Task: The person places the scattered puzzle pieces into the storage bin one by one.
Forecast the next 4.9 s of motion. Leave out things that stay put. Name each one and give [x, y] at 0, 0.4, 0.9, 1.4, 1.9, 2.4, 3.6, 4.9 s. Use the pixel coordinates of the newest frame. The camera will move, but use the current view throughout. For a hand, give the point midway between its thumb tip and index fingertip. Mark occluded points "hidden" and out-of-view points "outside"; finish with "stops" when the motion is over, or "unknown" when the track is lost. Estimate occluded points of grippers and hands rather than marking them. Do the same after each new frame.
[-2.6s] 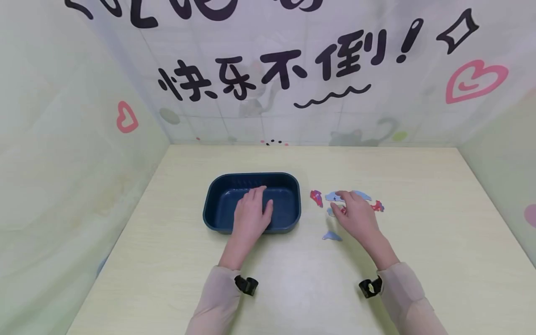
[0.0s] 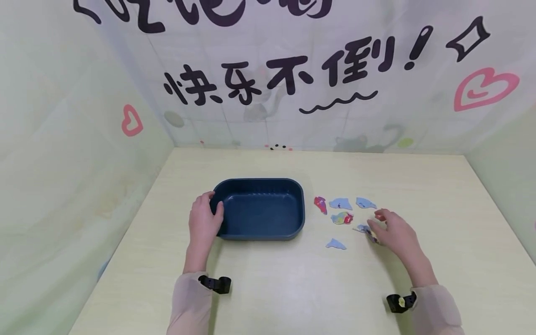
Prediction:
left hand: [209, 197] [205, 197] [204, 197] [205, 199] [204, 207] [205, 212] stops
right hand: [362, 217] [362, 220] [363, 228] [363, 235] stops

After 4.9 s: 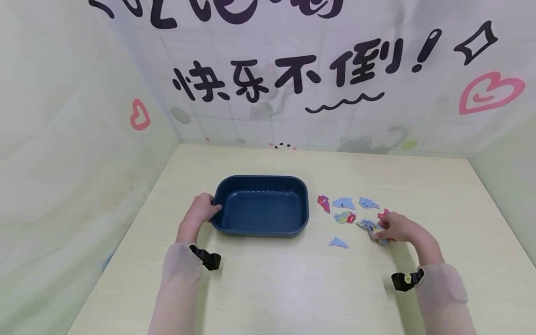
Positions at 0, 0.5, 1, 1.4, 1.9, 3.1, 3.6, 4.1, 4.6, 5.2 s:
blue and yellow patterned puzzle piece: [372, 228] [370, 222] [363, 217] [358, 211] [353, 206] [320, 195] [292, 195] [277, 197] [266, 196] [255, 195]
right hand: [367, 235] [363, 228] [355, 222] [351, 216] [345, 210] [314, 201] [287, 199] [271, 200] [260, 198] [249, 196]

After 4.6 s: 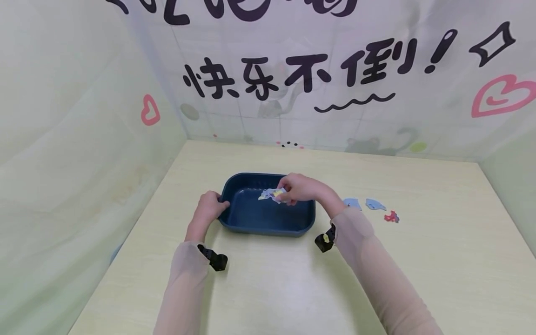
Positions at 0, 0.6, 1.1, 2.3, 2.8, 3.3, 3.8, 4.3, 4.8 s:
blue and yellow patterned puzzle piece: [273, 195] [262, 193] [255, 192] [254, 198] stops
right hand: [268, 196] [256, 194] [249, 195] stops

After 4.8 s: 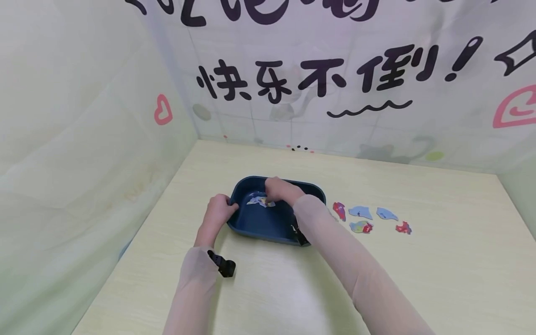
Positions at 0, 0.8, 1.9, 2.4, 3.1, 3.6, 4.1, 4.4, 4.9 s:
right hand: [258, 200] [266, 192] [302, 181] [316, 182] [328, 195] [332, 200] [336, 203] [340, 206] [349, 206]

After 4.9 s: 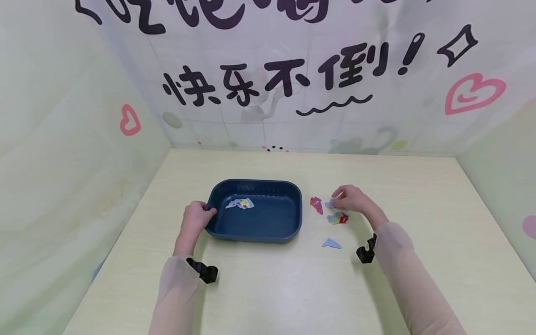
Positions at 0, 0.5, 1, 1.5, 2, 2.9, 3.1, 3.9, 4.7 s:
light blue puzzle piece with dark mark: [334, 205] [334, 205] [334, 205] [334, 204] [334, 203] [334, 203] [335, 202] [333, 193] [321, 183]
right hand: [323, 200] [330, 199] [330, 201] [330, 203] [330, 203] [329, 204] [331, 204] [330, 195] [316, 184]

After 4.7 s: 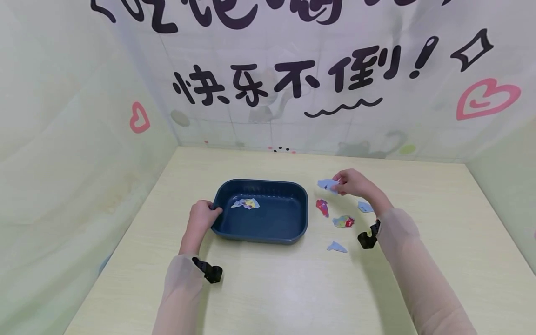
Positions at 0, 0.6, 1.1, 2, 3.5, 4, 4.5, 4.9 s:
light blue puzzle piece with dark mark: [329, 185] [314, 183] [303, 183] [282, 187] [273, 201] stops
right hand: [323, 186] [308, 183] [297, 183] [277, 186] [269, 200] [268, 196] [273, 197] [271, 200]

